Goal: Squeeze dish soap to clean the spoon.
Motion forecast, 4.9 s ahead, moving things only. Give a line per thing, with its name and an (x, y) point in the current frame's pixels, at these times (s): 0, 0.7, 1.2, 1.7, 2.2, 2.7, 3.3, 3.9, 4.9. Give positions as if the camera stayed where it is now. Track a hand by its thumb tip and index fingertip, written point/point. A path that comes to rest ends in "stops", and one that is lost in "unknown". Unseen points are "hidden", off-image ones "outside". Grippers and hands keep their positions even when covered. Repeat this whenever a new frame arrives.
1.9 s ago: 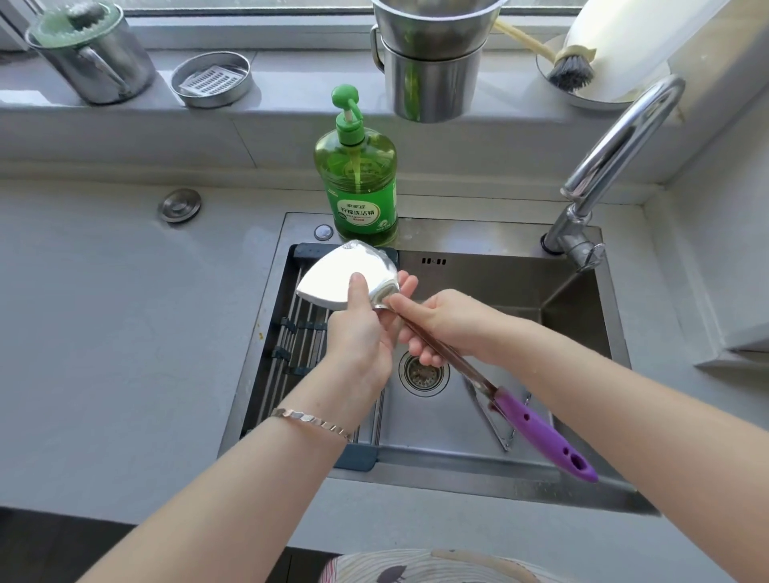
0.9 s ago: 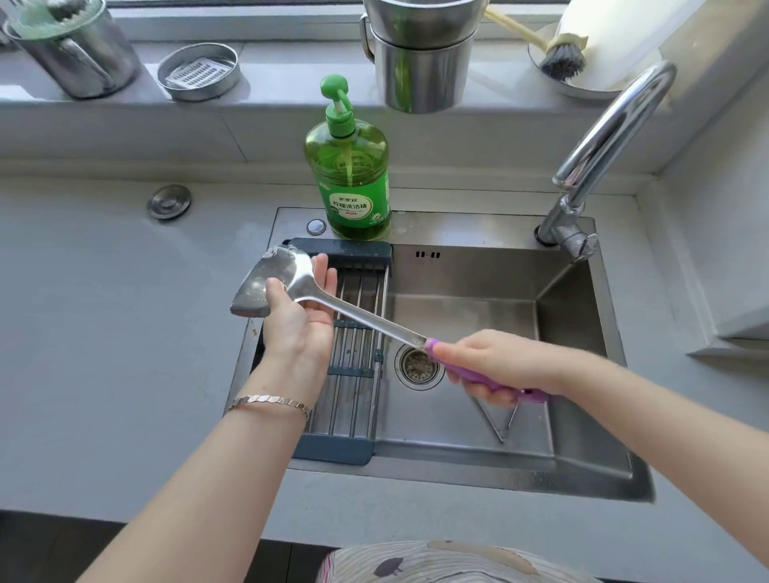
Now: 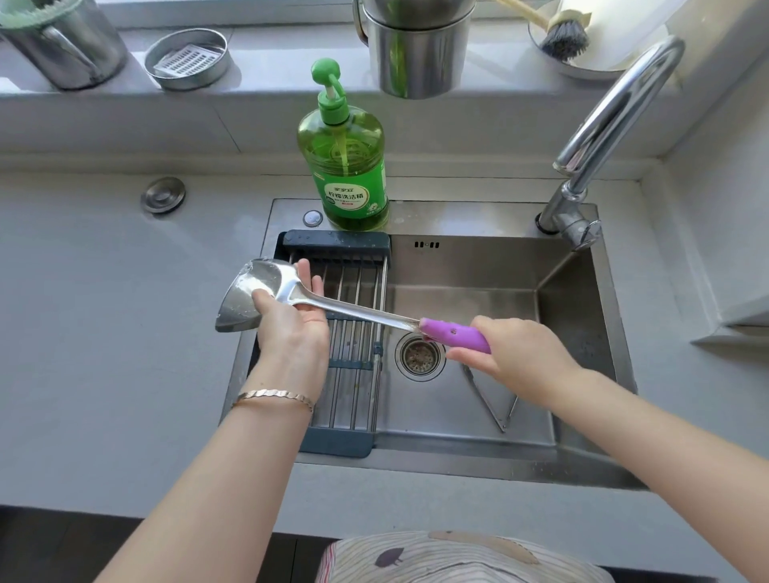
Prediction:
steel spatula with purple handle: (375, 316) (362, 316) (332, 320) (345, 317) (343, 315) (365, 313) (383, 296) (348, 312) (355, 316)
left hand: (258, 284)/(274, 290) (320, 279)/(345, 310) (306, 291)/(324, 313) (349, 311)/(339, 306) (341, 290)/(339, 304) (324, 263)/(354, 317) (341, 239)/(363, 275) (276, 277)/(319, 298) (282, 281)/(318, 305)
right hand: (445, 345)/(479, 344) (415, 343)/(421, 296) (456, 328)/(458, 278) (420, 358)/(424, 302) (413, 339)/(429, 290) (407, 341)/(410, 341) (441, 313)/(422, 358) (463, 342)/(482, 291) (486, 302)/(483, 346)

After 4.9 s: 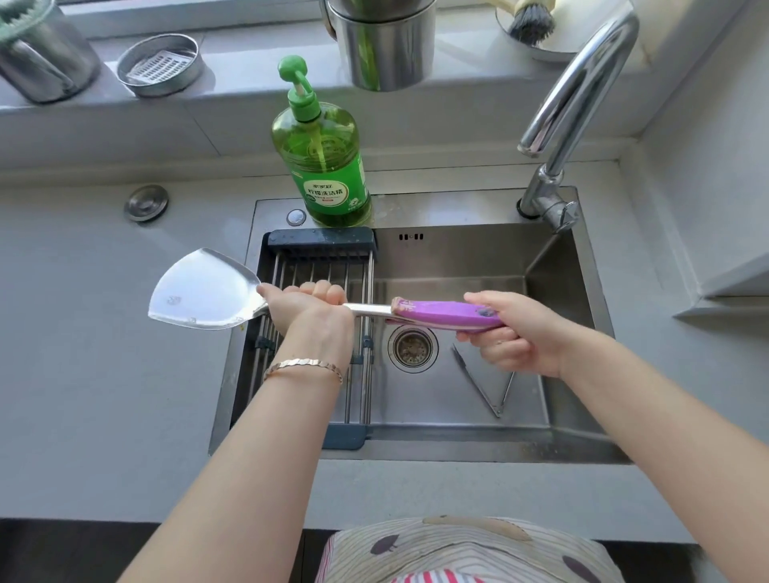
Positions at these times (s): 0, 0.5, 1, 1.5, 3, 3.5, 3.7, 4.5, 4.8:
steel spatula with purple handle: (334, 309) (352, 319) (348, 319) (398, 310) (327, 253) (330, 253) (326, 244) (363, 253) (394, 275)
left hand: (261, 279)/(296, 300) (310, 281)/(338, 308) (304, 283)/(337, 302) (369, 261)/(388, 279) (304, 249)/(299, 256) (307, 248)/(297, 258) (302, 237)/(293, 251) (345, 268)/(325, 283) (372, 288)/(356, 298)
right hand: (464, 287)/(461, 331) (410, 341)/(411, 343) (420, 338)/(413, 337) (427, 326)/(420, 356) (290, 87)/(285, 94) (290, 84)/(282, 89) (293, 85)/(286, 90) (335, 292)/(341, 237) (367, 318)/(376, 255)

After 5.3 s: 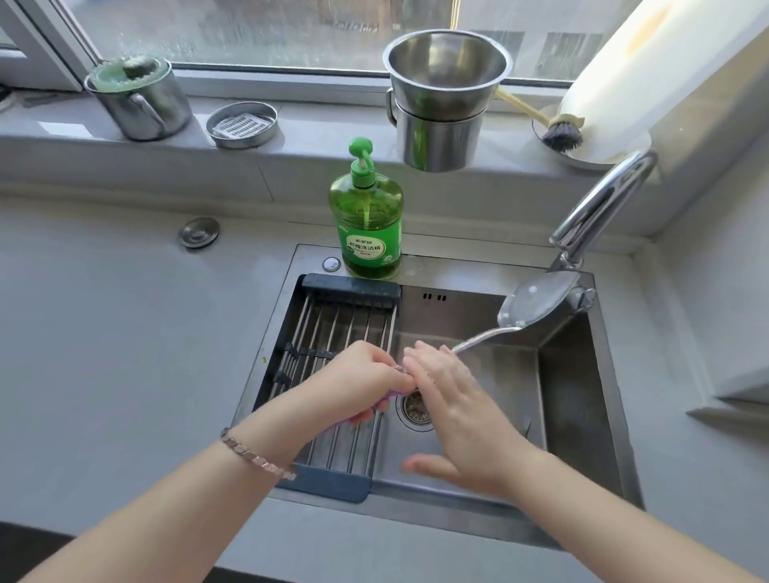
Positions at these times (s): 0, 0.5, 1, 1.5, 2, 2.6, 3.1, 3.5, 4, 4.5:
steel spatula with purple handle: (447, 353) (433, 374) (432, 371) (429, 371) (409, 380) (328, 328) (322, 316) (325, 303) (323, 307) (365, 339)
left hand: (414, 379)/(403, 394) (403, 395)/(406, 407) (400, 364)/(399, 355) (393, 378)/(384, 377) (376, 396)/(359, 395) (368, 319)/(325, 341) (361, 300)/(317, 317) (365, 288)/(321, 304) (368, 291)/(321, 307) (418, 337)/(372, 337)
right hand: (390, 422)/(408, 355) (427, 383)/(447, 341) (429, 406)/(432, 344) (429, 426)/(449, 357) (511, 368)/(491, 372) (384, 216)/(389, 231) (357, 148)/(354, 164) (353, 146)/(351, 160) (420, 219)/(400, 240) (422, 383)/(441, 331)

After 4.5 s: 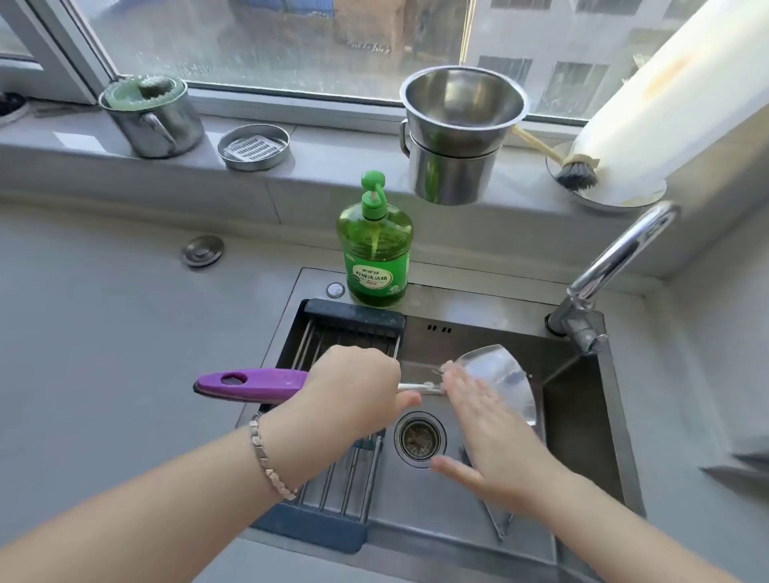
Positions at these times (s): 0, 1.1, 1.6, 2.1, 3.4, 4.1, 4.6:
steel spatula with purple handle: (370, 386) (390, 438) (393, 445) (398, 446) (408, 444) (409, 468) (410, 470)
left hand: (426, 386)/(377, 384) (450, 444)/(395, 439) (447, 469)/(385, 452) (452, 469)/(391, 446) (446, 447)/(395, 462) (455, 480)/(401, 482) (458, 479)/(408, 481)
right hand: (428, 437)/(448, 375) (465, 495)/(472, 418) (504, 448)/(513, 465) (485, 430)/(536, 459) (546, 412)/(533, 420) (512, 419)/(547, 459) (526, 444)/(554, 477)

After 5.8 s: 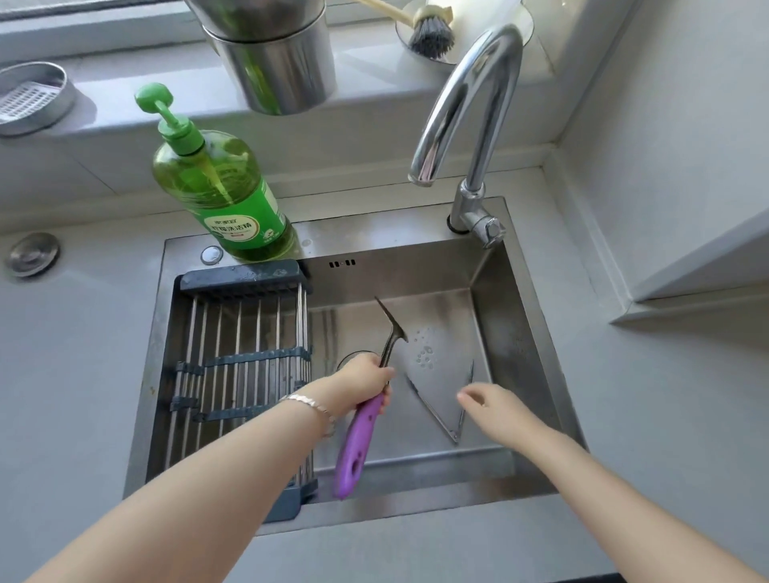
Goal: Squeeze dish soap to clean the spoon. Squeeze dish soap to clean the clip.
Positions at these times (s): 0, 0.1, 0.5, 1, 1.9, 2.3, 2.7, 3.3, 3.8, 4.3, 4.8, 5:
steel spatula with purple handle: (376, 385) (390, 377) (375, 384) (367, 384) stops
small steel tongs: (443, 406) (443, 406) (443, 406) (445, 389) (246, 277) (237, 257) (241, 269) (226, 266) (208, 258) (254, 298) (277, 320) (297, 361)
left hand: (389, 372)/(388, 377) (409, 371)/(400, 371) (388, 384)/(384, 386) (379, 379)/(371, 368) (235, 265)/(234, 295) (217, 249)/(218, 282) (222, 258)/(226, 286) (210, 255)/(212, 284) (201, 256)/(187, 289) (251, 312)/(236, 337) (272, 338)/(262, 366) (305, 363)/(281, 388)
right hand: (456, 393)/(454, 393) (467, 396)/(462, 398) (454, 402)/(453, 404) (428, 403)/(430, 411) (159, 114)/(191, 170) (150, 114)/(145, 123) (156, 113)/(148, 120) (162, 116)/(155, 123) (227, 129)/(204, 171) (195, 404)/(222, 284) (242, 336)/(275, 267) (269, 299)/(331, 332)

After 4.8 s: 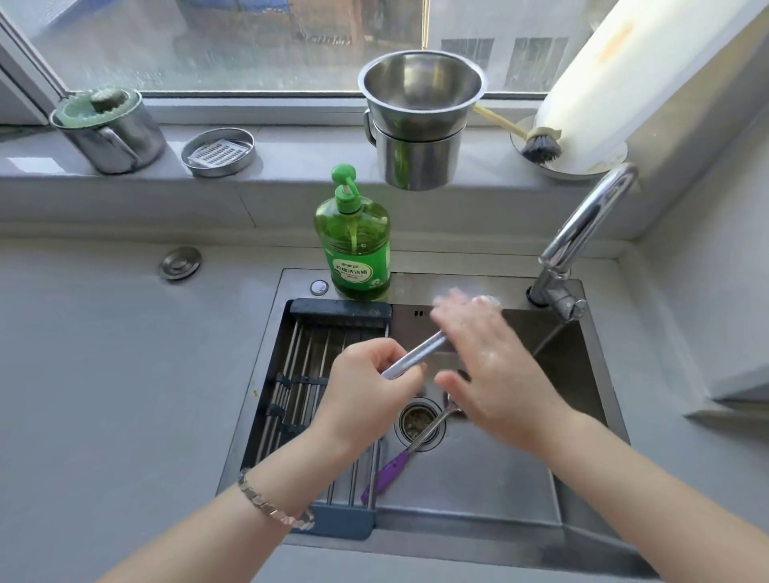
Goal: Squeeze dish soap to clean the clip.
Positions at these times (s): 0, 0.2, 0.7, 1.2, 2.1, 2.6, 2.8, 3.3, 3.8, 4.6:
small steel tongs: (421, 352) (432, 388) (436, 399) (428, 390) (451, 411) (461, 405) (450, 410) (454, 400) (450, 395) (445, 425)
left hand: (420, 365)/(413, 386) (444, 390)/(423, 407) (440, 408)/(417, 419) (423, 412)/(412, 427) (467, 450)/(462, 439) (447, 432)/(464, 434) (441, 432)/(438, 454) (445, 437)/(446, 436) (442, 434)/(446, 434) (422, 424)/(415, 438)
right hand: (423, 358)/(426, 311) (441, 335)/(462, 370) (452, 350)/(466, 391) (511, 326)/(500, 359) (461, 383)/(462, 385) (402, 493)/(410, 397) (439, 444)/(446, 370) (425, 470)/(422, 386) (412, 474)/(415, 393) (435, 438)/(448, 366)

